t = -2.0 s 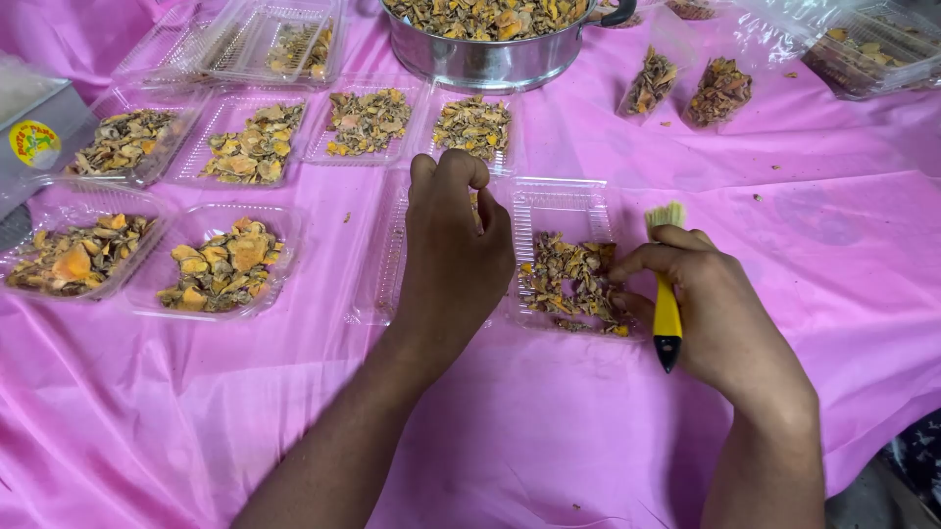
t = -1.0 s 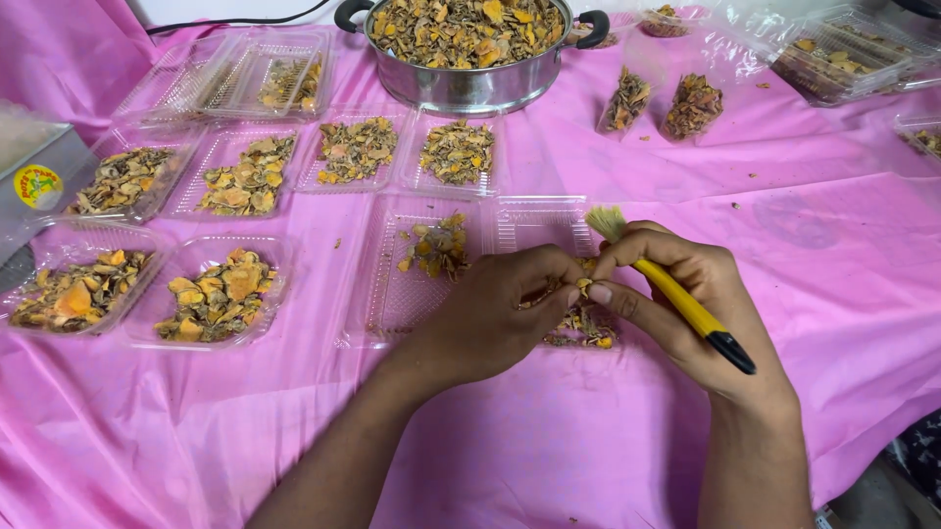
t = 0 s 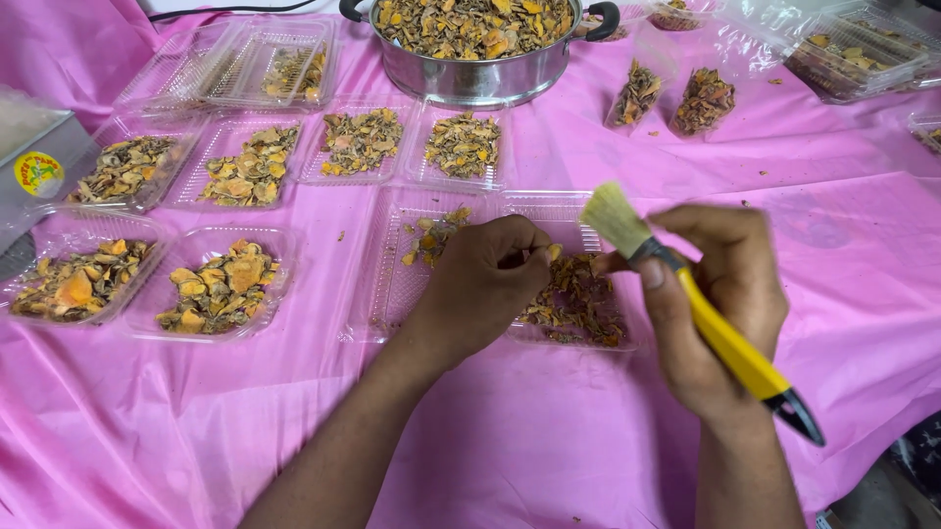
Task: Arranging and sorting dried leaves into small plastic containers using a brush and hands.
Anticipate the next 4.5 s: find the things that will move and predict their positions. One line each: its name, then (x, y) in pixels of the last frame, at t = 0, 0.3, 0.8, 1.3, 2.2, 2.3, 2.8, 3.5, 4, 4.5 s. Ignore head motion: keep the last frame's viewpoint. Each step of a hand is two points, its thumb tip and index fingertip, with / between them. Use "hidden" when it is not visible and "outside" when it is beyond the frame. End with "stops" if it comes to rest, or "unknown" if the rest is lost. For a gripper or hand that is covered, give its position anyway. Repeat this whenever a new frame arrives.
yellow-handled brush: (701, 313) (674, 328) (654, 317) (635, 299) (678, 337) (653, 348) (657, 272) (602, 292) (637, 288) (656, 297)
left hand: (538, 263)/(534, 282) (529, 255)/(537, 267) (527, 255)/(533, 266) (555, 270)/(551, 289) (547, 266)/(530, 267) (533, 259)/(529, 259) (469, 238)/(473, 233) (482, 252)/(498, 234) (556, 251)/(565, 266) (556, 270)/(562, 266)
right hand: (651, 260)/(666, 226) (618, 281)/(624, 261) (606, 277)/(597, 288) (581, 270)/(574, 263) (612, 288)/(637, 261) (577, 321)/(578, 311) (628, 253)/(596, 238) (583, 295)/(560, 292) (572, 261)/(567, 245) (592, 290)/(571, 258)

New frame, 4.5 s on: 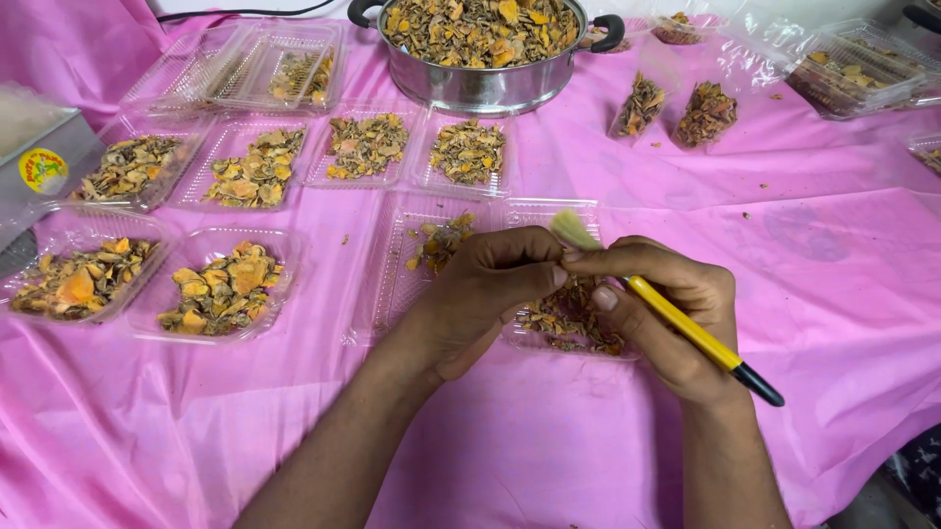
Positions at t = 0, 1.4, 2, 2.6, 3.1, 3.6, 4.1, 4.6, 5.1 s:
yellow-handled brush: (662, 306) (639, 301) (645, 305) (665, 327) (667, 332) (697, 374) (664, 364) (747, 359) (844, 352)
small dried yellow piece: hidden (569, 263) (571, 266) (579, 289) (580, 296) (568, 246) (558, 237) hidden hidden
left hand: (562, 277)/(568, 273) (557, 285)/(543, 295) (567, 281)/(562, 292) (572, 278)/(575, 294) (572, 293)/(574, 304) (560, 268)/(555, 274) (557, 262)/(558, 263) (467, 242)/(466, 212) (467, 249)/(485, 229)
right hand: (598, 297)/(578, 265) (583, 269)/(571, 249) (583, 277)/(581, 264) (603, 299)/(595, 279) (615, 304)/(585, 288) (632, 320)/(609, 313) (621, 317)/(623, 291) unknown

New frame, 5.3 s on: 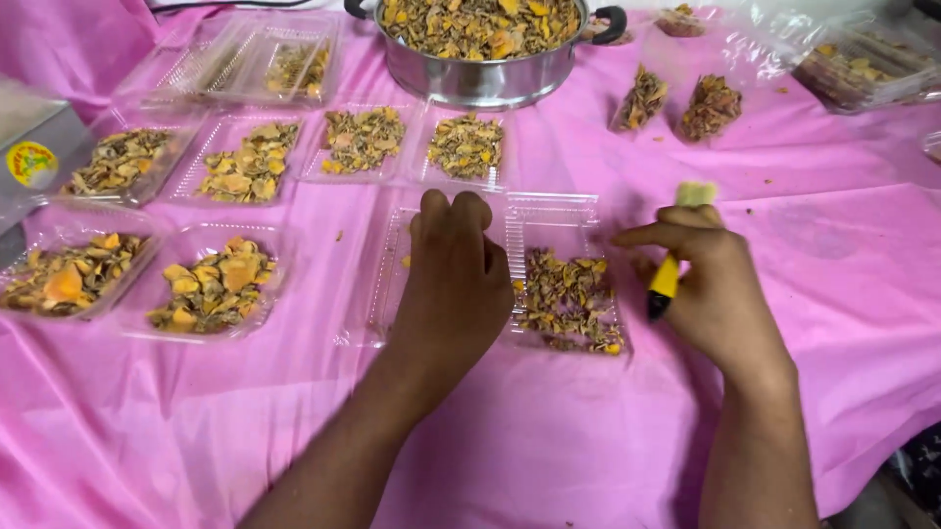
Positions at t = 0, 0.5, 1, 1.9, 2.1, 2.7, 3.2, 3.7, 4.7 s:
yellow-handled brush: (675, 257) (609, 280) (627, 274) (624, 266) (618, 267) (641, 259) (620, 282) (681, 337) (624, 305)
small dried orange piece: hidden hidden (577, 269) (573, 268) (571, 269) (580, 252) (564, 257) (548, 249) (560, 273)
left hand: (472, 256)/(487, 247) (479, 256)/(492, 252) (519, 272)/(522, 272) (516, 269)/(514, 277) (520, 266)/(515, 278) (537, 266)/(525, 288) (554, 271)/(563, 282) (545, 282)/(526, 282) (554, 273)/(550, 295)
right hand: (616, 259)/(606, 246) (598, 297)/(557, 266) (585, 280)/(577, 275) (613, 285)/(578, 252) (604, 292)/(575, 263) (592, 256)/(593, 254) (569, 268)/(574, 267) (654, 288)/(715, 255) (571, 282)/(571, 272)

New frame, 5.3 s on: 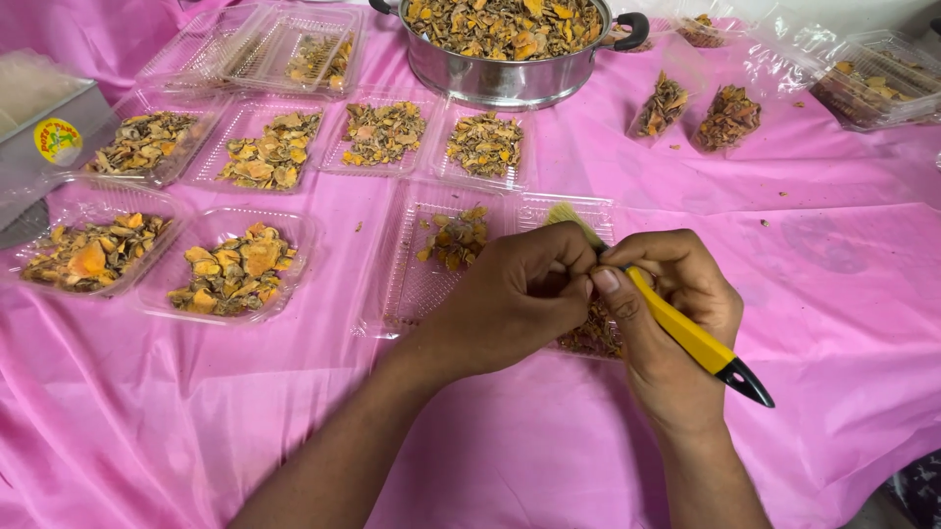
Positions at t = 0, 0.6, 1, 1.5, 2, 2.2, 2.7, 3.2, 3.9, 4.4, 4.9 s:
yellow-handled brush: (659, 307) (702, 277) (622, 272) (662, 291) (679, 295) (680, 304) (680, 308) (700, 351) (668, 314) (648, 314) (638, 322)
small dried yellow piece: hidden hidden hidden (582, 260) (588, 261) (586, 268) (576, 263) (566, 239) (580, 258) stops
left hand: (591, 290)/(574, 297) (469, 235)/(475, 239) (477, 228)/(485, 238) (576, 265)/(570, 271) (578, 284)/(574, 291) (574, 302)/(568, 297) (566, 294)/(546, 287) (560, 276)/(539, 272) (567, 296)/(559, 286) (574, 270)/(576, 288) (566, 274)/(562, 288)
right hand: (601, 271)/(615, 261) (657, 243)/(641, 241) (598, 281)/(570, 253) (588, 271)/(587, 265) (591, 272)/(604, 277) (589, 278)/(596, 280) (627, 274)/(614, 224) (656, 306)/(694, 277) (625, 273)/(610, 237) (603, 283)/(603, 278) (592, 293)/(591, 287)

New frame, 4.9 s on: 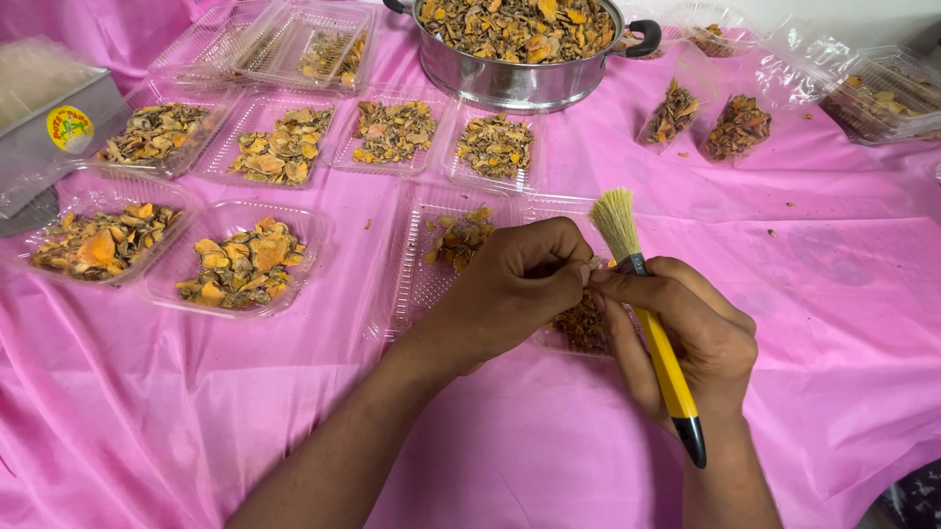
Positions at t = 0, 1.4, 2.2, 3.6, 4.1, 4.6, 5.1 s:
yellow-handled brush: (651, 326) (604, 309) (672, 300) (685, 315) (706, 345) (672, 348) (724, 369)
left hand: (579, 276)/(575, 290) (488, 249)/(502, 228) (584, 280)/(584, 294) (569, 274)/(566, 279) (601, 279)/(602, 291) (582, 299)/(583, 310) (565, 302)/(563, 286)
right hand: (605, 296)/(604, 290) (548, 312)/(559, 308) (599, 274)/(603, 283) (628, 273)/(612, 266) (653, 303)/(653, 291) (626, 301)/(617, 289) (664, 319)/(704, 287)

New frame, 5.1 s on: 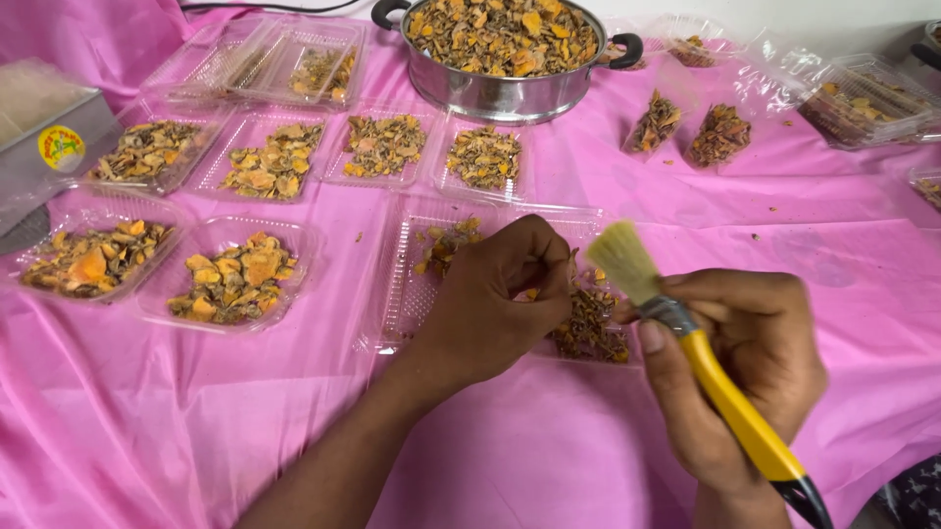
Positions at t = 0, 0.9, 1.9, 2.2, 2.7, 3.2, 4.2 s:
yellow-handled brush: (706, 370) (613, 322) (736, 275) (736, 278) (732, 283) (709, 282) (647, 283)
left hand: (553, 307)/(549, 292) (511, 262)/(514, 265) (525, 324)/(529, 337) (512, 323)/(526, 324) (499, 327)/(522, 334) (506, 265)/(531, 265) (517, 288)/(523, 304)
right hand: (647, 322)/(684, 290) (575, 321)/(550, 314) (675, 251)/(697, 248) (676, 254)/(697, 251) (672, 263)/(690, 254) (681, 250)/(639, 249) (610, 276)/(579, 258)

